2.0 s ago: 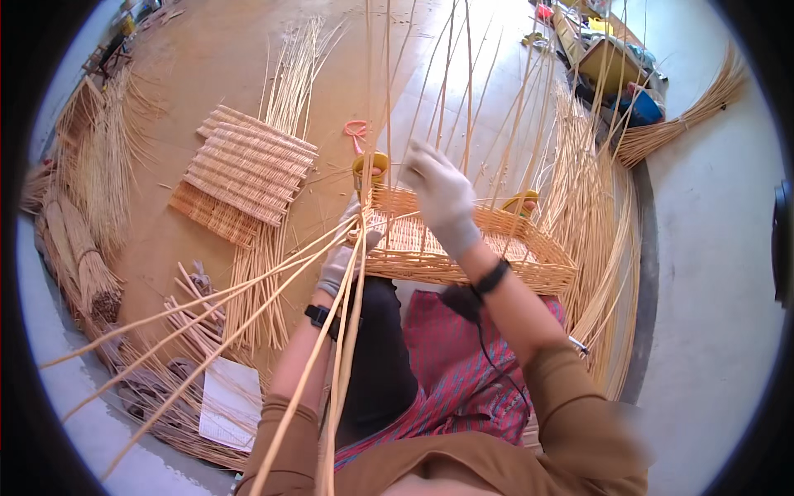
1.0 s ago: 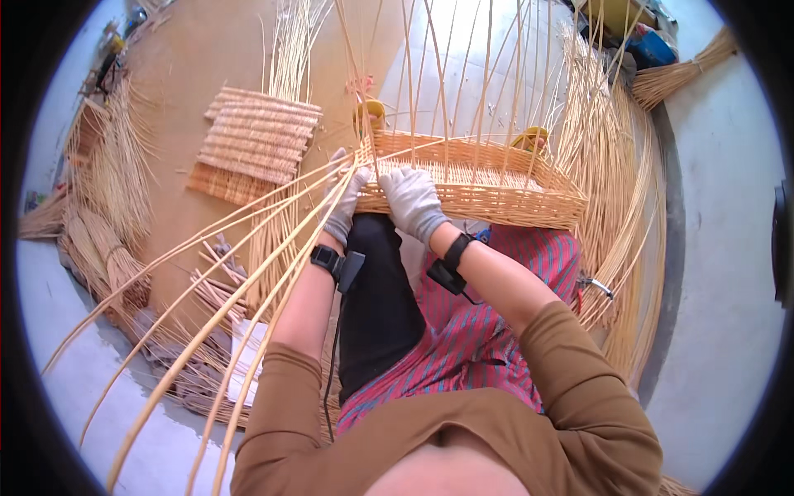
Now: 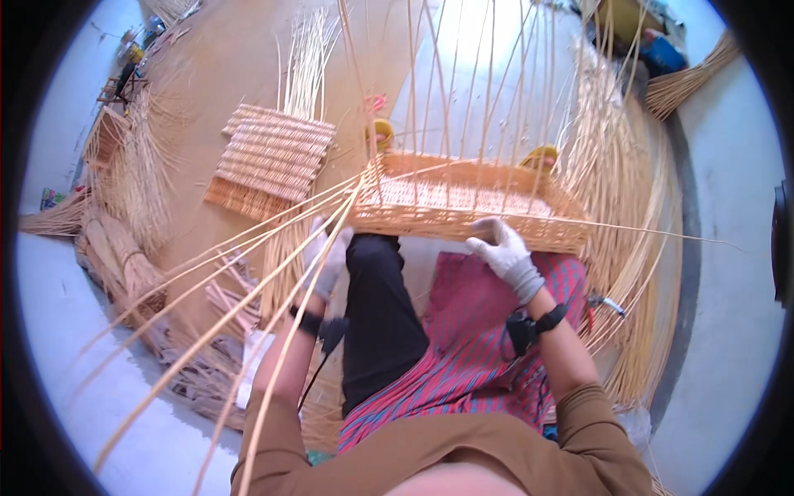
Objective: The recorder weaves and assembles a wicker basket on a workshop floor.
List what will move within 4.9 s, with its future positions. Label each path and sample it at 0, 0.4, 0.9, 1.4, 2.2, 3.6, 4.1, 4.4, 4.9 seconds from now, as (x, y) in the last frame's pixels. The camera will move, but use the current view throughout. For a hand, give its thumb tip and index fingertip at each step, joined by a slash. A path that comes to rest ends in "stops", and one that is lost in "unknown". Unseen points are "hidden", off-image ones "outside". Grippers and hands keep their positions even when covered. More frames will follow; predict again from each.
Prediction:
rectangular wicker basket: (469, 201) (461, 201) (453, 205) (462, 204) (463, 204) (470, 202) (459, 201) stops
left hand: (349, 232)/(337, 222) (424, 199)/(421, 208) (457, 239)/(480, 207) (511, 237)/(537, 203) (513, 239)/(529, 214) (393, 239)/(391, 196) (442, 244)/(461, 203) (459, 233)/(478, 200) (488, 250)/(509, 216)
right hand: (469, 241)/(476, 229) (476, 185)/(482, 163) (509, 179)/(516, 160) (555, 162)/(556, 148) (582, 243)/(578, 238) (428, 141)/(423, 130) (476, 157)/(482, 125) (538, 209)/(555, 190) (574, 191)/(597, 173)

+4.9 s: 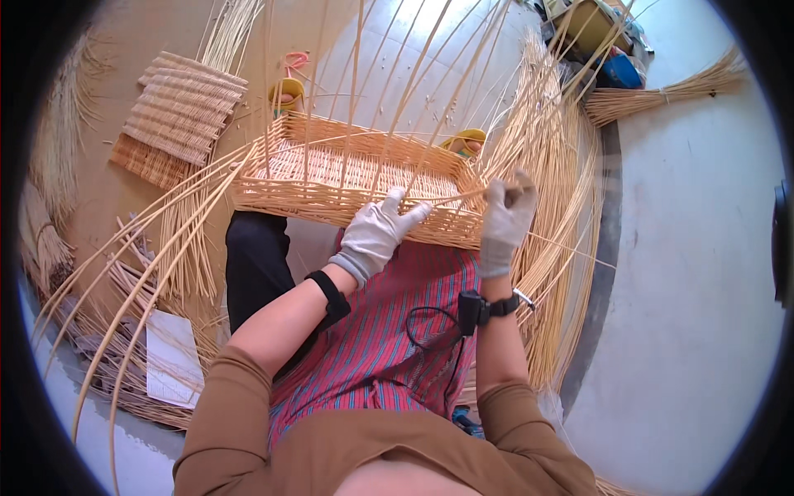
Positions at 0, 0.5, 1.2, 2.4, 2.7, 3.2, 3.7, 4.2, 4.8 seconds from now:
rectangular wicker basket: (362, 180) (365, 182) (384, 198) (363, 176) (362, 174) (359, 176) (359, 174) (365, 181) (375, 174)
left hand: (395, 234)/(422, 202) (390, 225)/(417, 199) outside (240, 199)/(243, 164) (228, 157)/(244, 165) (265, 174)/(256, 166) (266, 163)/(250, 150) (332, 177)/(328, 183) (381, 219)/(403, 179)
right hand: (499, 185)/(527, 170) (443, 241)/(444, 226) (413, 218)/(451, 177) (203, 316)/(204, 297) (219, 289)/(238, 279) (355, 173)/(353, 172) (389, 182)/(394, 165) (364, 148)/(382, 121) (441, 126)/(443, 102)

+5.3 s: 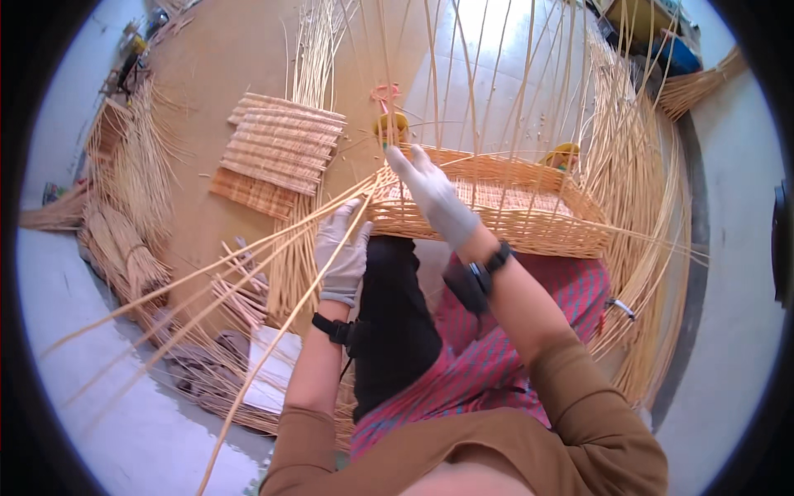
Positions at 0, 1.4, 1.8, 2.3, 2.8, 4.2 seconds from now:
rectangular wicker basket: (486, 203) (481, 205) (488, 206) (469, 202) (479, 202) (469, 192)
left hand: (367, 222)/(357, 203) (381, 223)/(358, 198) (411, 199)/(413, 198) (462, 237)/(478, 196) (403, 221)/(396, 213) (357, 206)/(368, 185)
right hand: (389, 193)/(401, 149) (478, 202)/(471, 204) (457, 191)/(461, 176) (510, 190)/(508, 175) (477, 246)/(470, 228) (312, 236)/(303, 222)

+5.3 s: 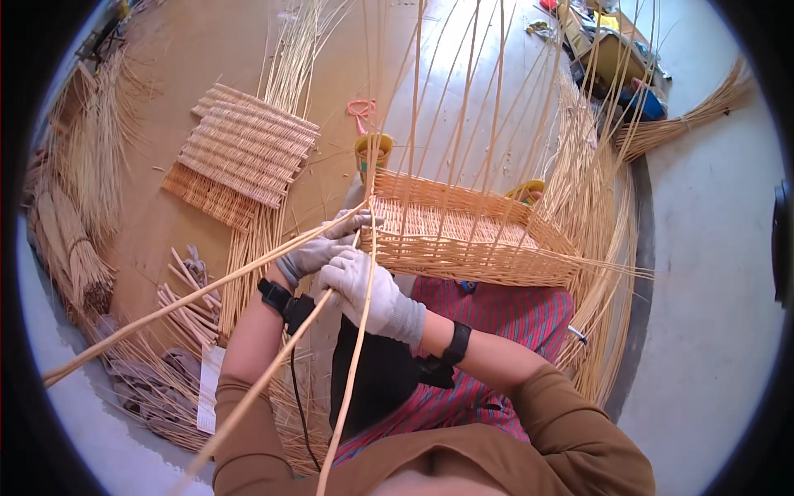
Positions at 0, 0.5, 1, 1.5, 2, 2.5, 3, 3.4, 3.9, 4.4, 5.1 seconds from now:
rectangular wicker basket: (469, 232) (465, 230) (468, 231) (470, 235) (465, 232) (466, 231) (484, 239) (479, 236) (474, 232) (488, 236) (482, 237)
left hand: (356, 253)/(374, 231) (368, 237)/(371, 232) (374, 229)/(371, 229) (374, 228)/(372, 226) (351, 229)/(343, 227) (430, 266)/(443, 221) (344, 240)/(350, 220) (364, 221)/(364, 206) (385, 232)/(357, 210) (407, 209)/(370, 214) (401, 261)/(404, 206)
right hand: (326, 299)/(328, 290) (441, 250)/(437, 242) (459, 238)/(458, 230) (430, 194)/(438, 179) (483, 227)/(484, 223) (505, 197)/(519, 176) (303, 274)/(288, 229) (365, 300)/(354, 290) (467, 255)/(466, 245) (462, 116)/(460, 80) (411, 262)/(416, 206)

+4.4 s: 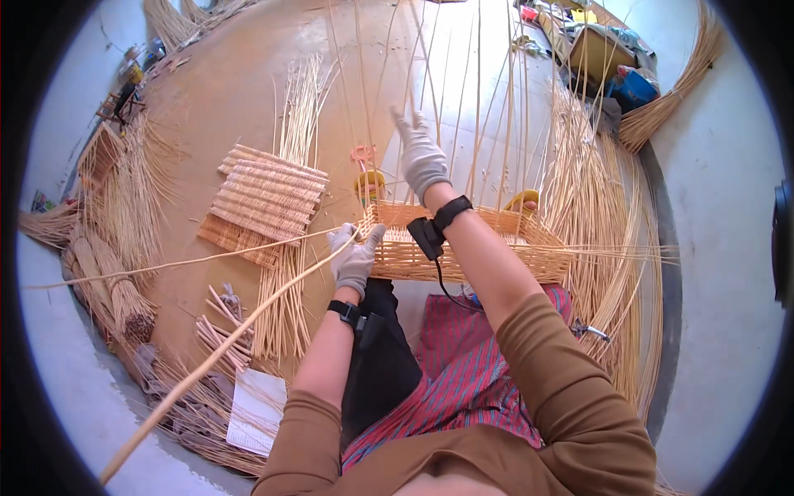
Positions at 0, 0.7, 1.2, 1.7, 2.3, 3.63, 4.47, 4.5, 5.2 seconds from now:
rectangular wicker basket: (464, 243) (454, 244) (446, 250) (447, 251) (433, 227) (492, 244) (461, 255) (460, 255) (450, 257)
blue and white tape measure: (471, 294) (471, 294) (471, 294) hidden hidden (540, 322) (529, 313) (530, 315) (536, 311)
left hand: (384, 231)/(356, 241) (385, 275)/(378, 228) (368, 255)/(374, 242) (359, 270)/(362, 219) (424, 262)/(434, 208) (534, 342)/(534, 283) (525, 280)/(530, 290) (528, 280)/(534, 290) (532, 277)/(541, 287)
right hand: (413, 143)/(404, 114) (397, 277)/(391, 227) (388, 268)/(388, 239) (444, 304)/(448, 302) (448, 300)/(455, 296) (511, 324)/(512, 319) (559, 262)/(555, 250) (560, 260)/(556, 249) (554, 258)/(544, 250)

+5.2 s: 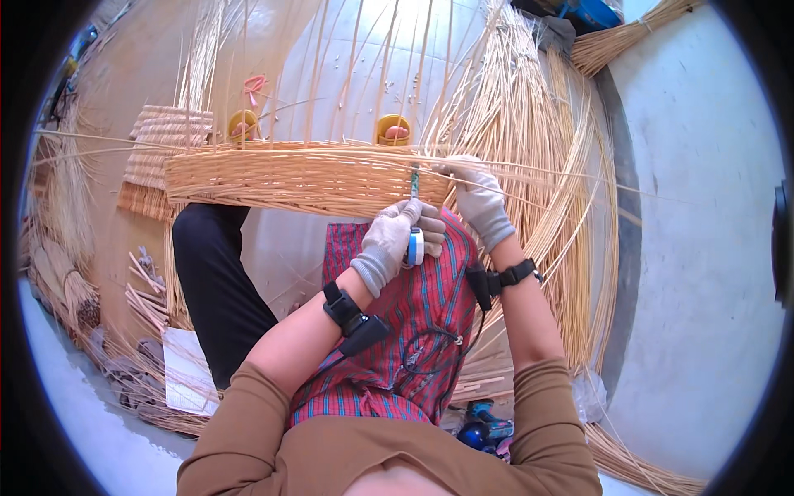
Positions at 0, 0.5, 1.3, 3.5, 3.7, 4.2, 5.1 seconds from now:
blue and white tape measure: (414, 247) (404, 262) (358, 266) (305, 264) (298, 258) (300, 254) (259, 260)
left hand: (417, 200)/(433, 213) (411, 224)/(418, 231) (356, 218)/(371, 232) (295, 220)/(311, 228) (283, 214)/(301, 220) (285, 209)/(304, 210) (241, 221)/(253, 216)
right hand: (454, 175)/(437, 163) (453, 187)/(434, 162) (489, 269)/(506, 252) (481, 285)/(481, 270) (478, 282)/(480, 265) (479, 282)/(483, 263) (485, 273)/(491, 257)

